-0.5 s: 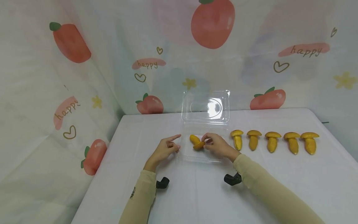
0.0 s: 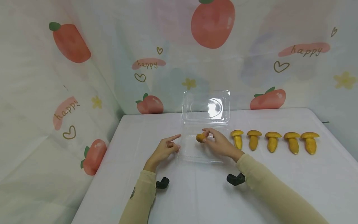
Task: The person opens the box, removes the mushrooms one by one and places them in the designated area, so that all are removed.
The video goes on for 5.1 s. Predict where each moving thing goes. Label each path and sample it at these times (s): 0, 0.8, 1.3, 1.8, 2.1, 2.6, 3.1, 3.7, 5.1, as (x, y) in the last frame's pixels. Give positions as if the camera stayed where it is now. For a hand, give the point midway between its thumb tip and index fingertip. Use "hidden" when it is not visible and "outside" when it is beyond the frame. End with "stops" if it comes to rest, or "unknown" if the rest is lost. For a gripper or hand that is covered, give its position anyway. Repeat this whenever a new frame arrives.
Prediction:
yellow toy mushroom: (202, 138) (216, 133) (218, 132) (230, 129) (237, 128) (247, 130) (257, 133) (270, 132) (303, 130)
right hand: (210, 139) (220, 122) (221, 123) (234, 120) (242, 119) (251, 121) (262, 123) (275, 123) (307, 121)

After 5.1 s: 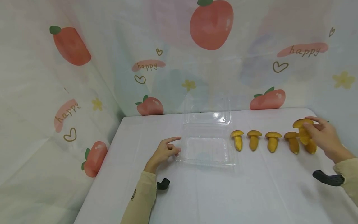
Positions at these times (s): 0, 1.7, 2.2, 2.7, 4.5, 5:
yellow toy mushroom: (304, 130) (327, 144) (328, 144) stops
right hand: (307, 120) (339, 139) (340, 139) (343, 139) (343, 126) (320, 122)

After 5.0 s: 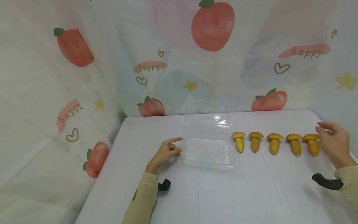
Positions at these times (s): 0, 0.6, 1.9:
right hand: (322, 124) (305, 125) unknown

